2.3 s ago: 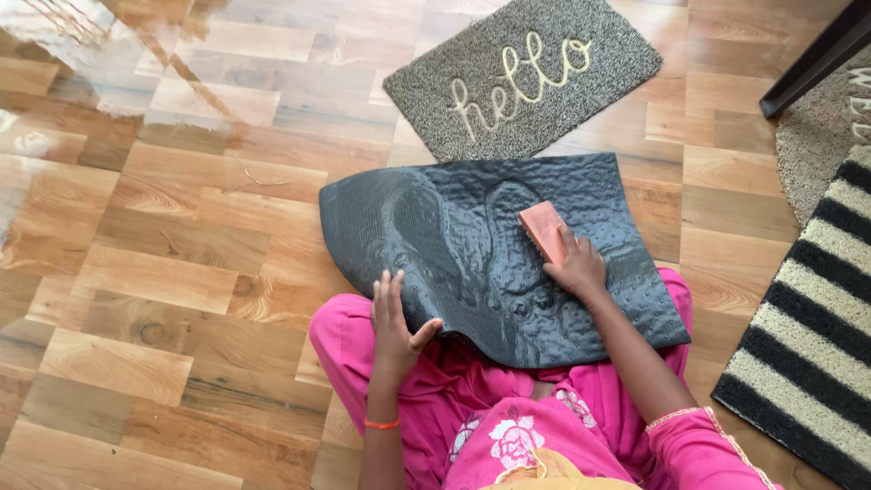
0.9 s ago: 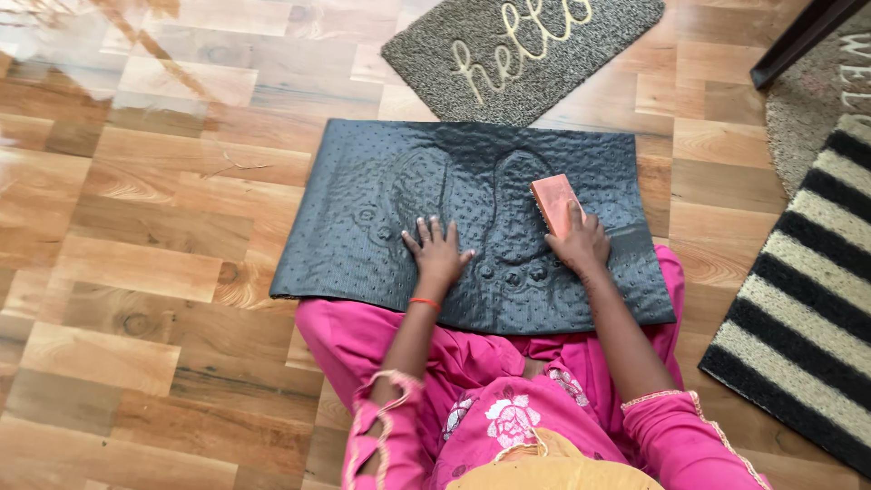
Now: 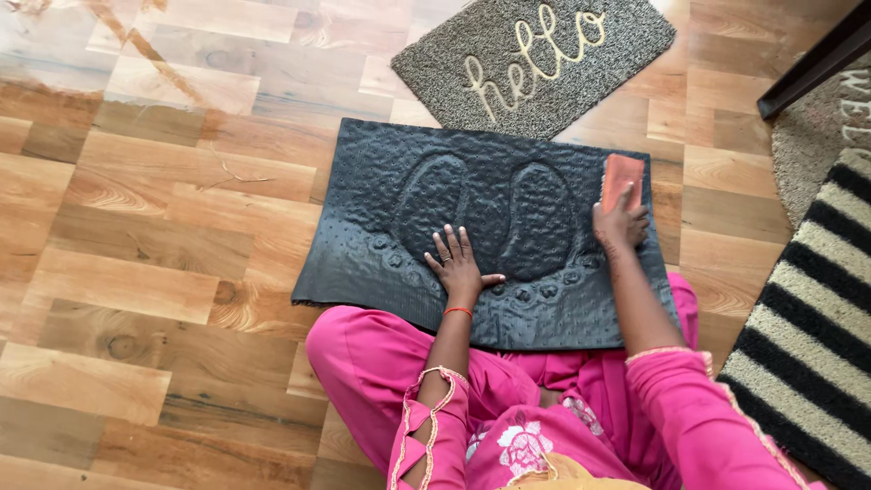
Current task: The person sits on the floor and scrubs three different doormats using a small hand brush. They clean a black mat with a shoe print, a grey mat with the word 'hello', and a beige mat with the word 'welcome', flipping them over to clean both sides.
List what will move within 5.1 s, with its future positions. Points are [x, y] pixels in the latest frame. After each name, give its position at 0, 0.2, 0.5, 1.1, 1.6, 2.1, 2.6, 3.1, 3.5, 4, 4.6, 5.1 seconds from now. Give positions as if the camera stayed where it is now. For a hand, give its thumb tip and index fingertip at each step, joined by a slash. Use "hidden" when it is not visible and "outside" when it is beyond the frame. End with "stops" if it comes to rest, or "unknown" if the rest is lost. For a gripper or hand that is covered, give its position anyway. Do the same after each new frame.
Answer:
black footprint doormat: [487, 231] [492, 230] [492, 228] [495, 225] [496, 230] [494, 240] [494, 234] [497, 227] [494, 215] [491, 215] [482, 211] [482, 211]
orange scrub brush: [622, 185] [545, 200] [496, 188] [524, 146] [553, 153] [561, 238] [535, 245] [532, 228] [526, 224] [537, 262] [533, 261] [493, 272]
left hand: [507, 280]/[459, 227] [508, 279]/[459, 226] [505, 277]/[458, 225] [510, 274]/[463, 221] [512, 277]/[465, 223] [506, 272]/[464, 230] [509, 285]/[492, 247] [508, 275]/[489, 238] [505, 261]/[485, 223] [514, 296]/[494, 258] [480, 267]/[483, 261] [492, 261]/[502, 257]
right hand: [592, 205]/[632, 179] [532, 223]/[550, 198] [502, 220]/[501, 188] [508, 158]/[526, 130] [537, 177]/[560, 160] [546, 270]/[562, 235] [522, 277]/[539, 241] [520, 259]/[537, 224] [516, 257]/[528, 218] [522, 293]/[540, 261] [529, 276]/[537, 255] [510, 286]/[498, 288]

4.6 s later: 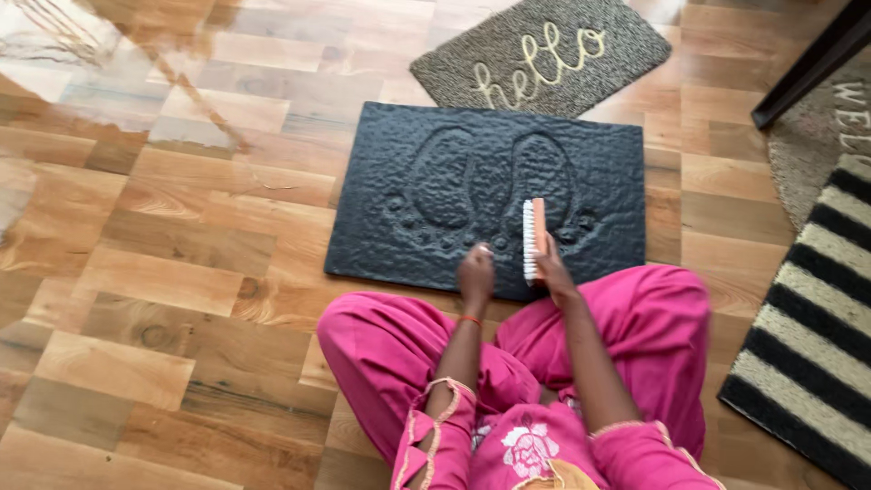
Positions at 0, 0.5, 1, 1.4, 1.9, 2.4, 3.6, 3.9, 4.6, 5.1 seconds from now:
orange scrub brush: [535, 241] [498, 253] [502, 259] [361, 227] [513, 248] [359, 231] [431, 188] [594, 180] [368, 166] [464, 239]
left hand: [486, 248]/[489, 245] [497, 240]/[507, 240] [511, 266]/[514, 238] [381, 231]/[359, 208] [519, 250]/[523, 226] [377, 237]/[356, 220] [443, 177]/[410, 197] [592, 193]/[612, 174] [389, 170]/[375, 145] [482, 243]/[442, 236]
right hand: [531, 252]/[539, 237] [515, 265]/[503, 270] [553, 272]/[568, 230] [552, 271]/[567, 230] [554, 268]/[567, 227] [553, 269]/[566, 229] [547, 282]/[573, 228] stops

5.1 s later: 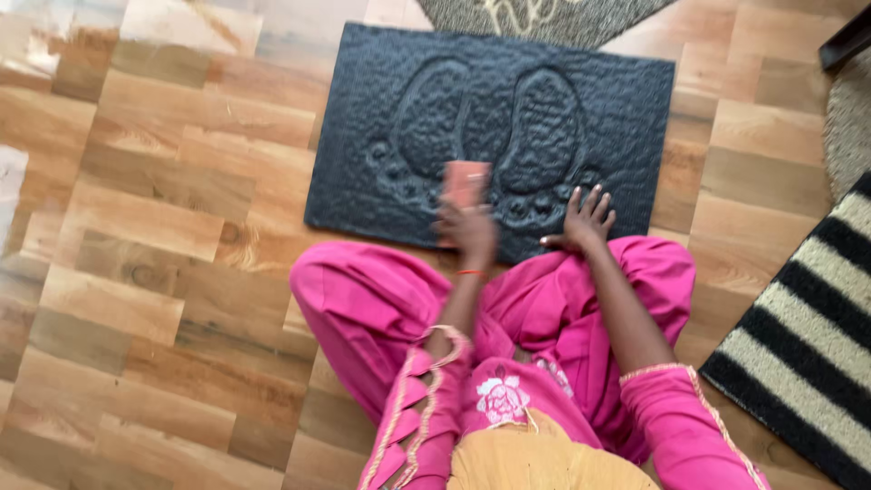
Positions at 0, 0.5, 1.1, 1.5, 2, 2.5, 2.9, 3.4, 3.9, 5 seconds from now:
orange scrub brush: [463, 195] [435, 161] [458, 196] [553, 220] [584, 89] [634, 106] [497, 30] [401, 170] [508, 229] [449, 199]
left hand: [483, 201]/[439, 190] [445, 171]/[440, 145] [470, 209]/[472, 181] [552, 234]/[585, 225] [589, 106]/[612, 80] [624, 130]/[658, 115] [504, 50]/[505, 13] [424, 176]/[407, 148] [521, 251]/[533, 228] [452, 189]/[430, 165]
right hand: [542, 245]/[581, 189] [540, 244]/[578, 197] [552, 218]/[575, 195] [607, 202]/[620, 204] [607, 206]/[615, 204] [599, 208]/[583, 209] [600, 199]/[586, 197] [595, 186]/[584, 189] [604, 190]/[613, 187] unknown

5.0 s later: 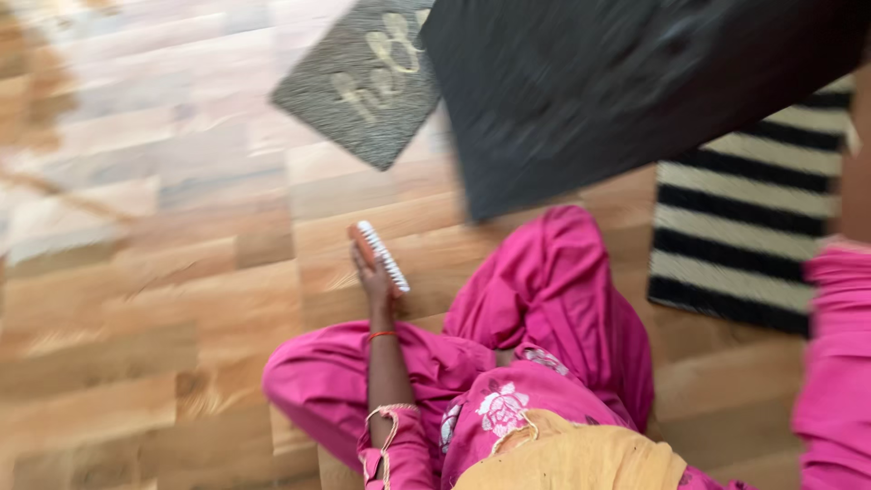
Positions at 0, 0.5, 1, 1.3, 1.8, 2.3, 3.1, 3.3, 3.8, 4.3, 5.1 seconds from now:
black footprint doormat: hidden [858, 150] [679, 197] stops
orange scrub brush: [380, 259] [389, 245] [389, 245] [379, 244] [374, 234] [376, 234] [441, 240] [343, 218] [446, 252] [311, 268] [405, 247]
grey hello doormat: [365, 84] [365, 84] [365, 84] [365, 84] [396, 47] [394, 66] [401, 187] [396, 194] [397, 191] [395, 180] [391, 161]
left hand: [378, 249]/[349, 237] [390, 241]/[363, 228] [406, 254]/[379, 232] [398, 254]/[370, 229] [388, 238]/[366, 222] [387, 244]/[371, 219] [438, 248]/[462, 232] [358, 224]/[331, 218] [454, 262]/[468, 241] [318, 260]/[300, 252] [418, 263]/[413, 232]

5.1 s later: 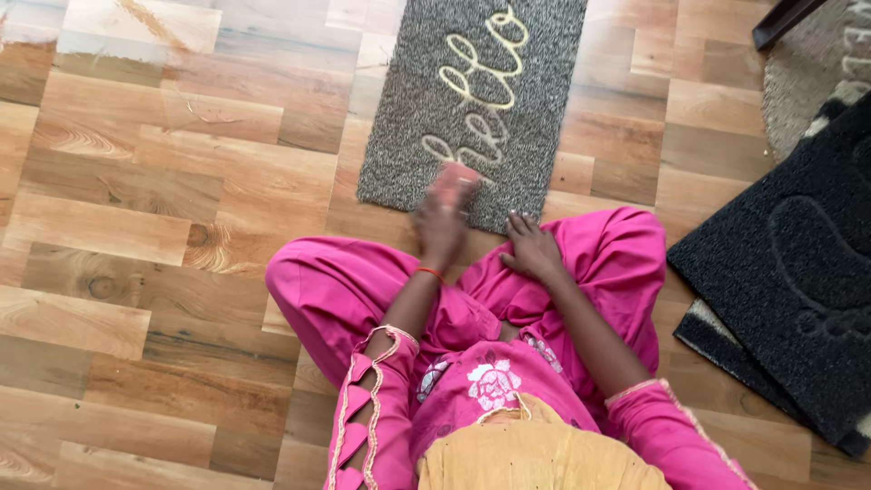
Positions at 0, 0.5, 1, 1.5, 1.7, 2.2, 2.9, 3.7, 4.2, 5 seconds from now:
orange scrub brush: [450, 192] [383, 158] [466, 184] [460, 184] [435, 165] [472, 193] [477, 194] [424, 169] [424, 169] [414, 167]
grey hello doormat: [475, 95] [476, 95] [471, 93] [471, 92] [469, 92] [469, 89] [465, 90] [465, 96] [464, 97] [439, 116]
left hand: [457, 213]/[465, 180] [397, 177]/[391, 150] [458, 197]/[487, 180] [460, 200]/[482, 179] [437, 185]/[452, 159] [474, 212]/[492, 189] [475, 214]/[499, 194] [438, 190]/[437, 157] [435, 191]/[435, 158] [424, 187]/[428, 154]
right hand: [504, 256]/[511, 219] [501, 255]/[506, 220] [500, 256]/[504, 220] [497, 257]/[497, 221] [498, 257]/[496, 221] [497, 257]/[496, 219] [495, 256]/[495, 221] [492, 253]/[493, 217] [488, 238]/[493, 212] [494, 186]/[493, 159]

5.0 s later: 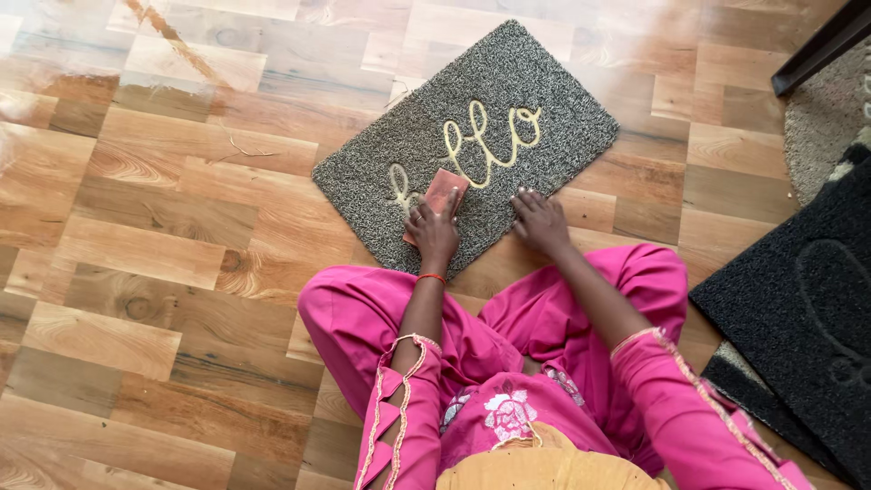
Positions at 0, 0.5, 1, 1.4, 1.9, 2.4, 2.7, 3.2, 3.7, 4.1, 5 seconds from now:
orange scrub brush: [440, 200] [494, 214] [407, 205] [497, 230] [455, 204] [402, 189] [485, 214] [393, 191] [476, 210] [481, 222] [487, 224]
grey hello doormat: [467, 154] [551, 191] [508, 170] [506, 169] [508, 170] [506, 167] [505, 163] [450, 158] [453, 159] stops
left hand: [449, 220]/[454, 189] [488, 226]/[519, 215] [419, 219]/[412, 188] [491, 242]/[518, 227] [452, 218]/[452, 198] [415, 205]/[408, 179] [480, 234]/[485, 208] [407, 212]/[399, 184] [474, 225]/[482, 207] [479, 241]/[486, 214] [481, 248]/[507, 225]
right hand: [516, 221]/[515, 195] [525, 293]/[541, 275] [499, 267]/[505, 237] [533, 263]/[559, 227] [531, 262]/[558, 226] [529, 260]/[557, 225] stops

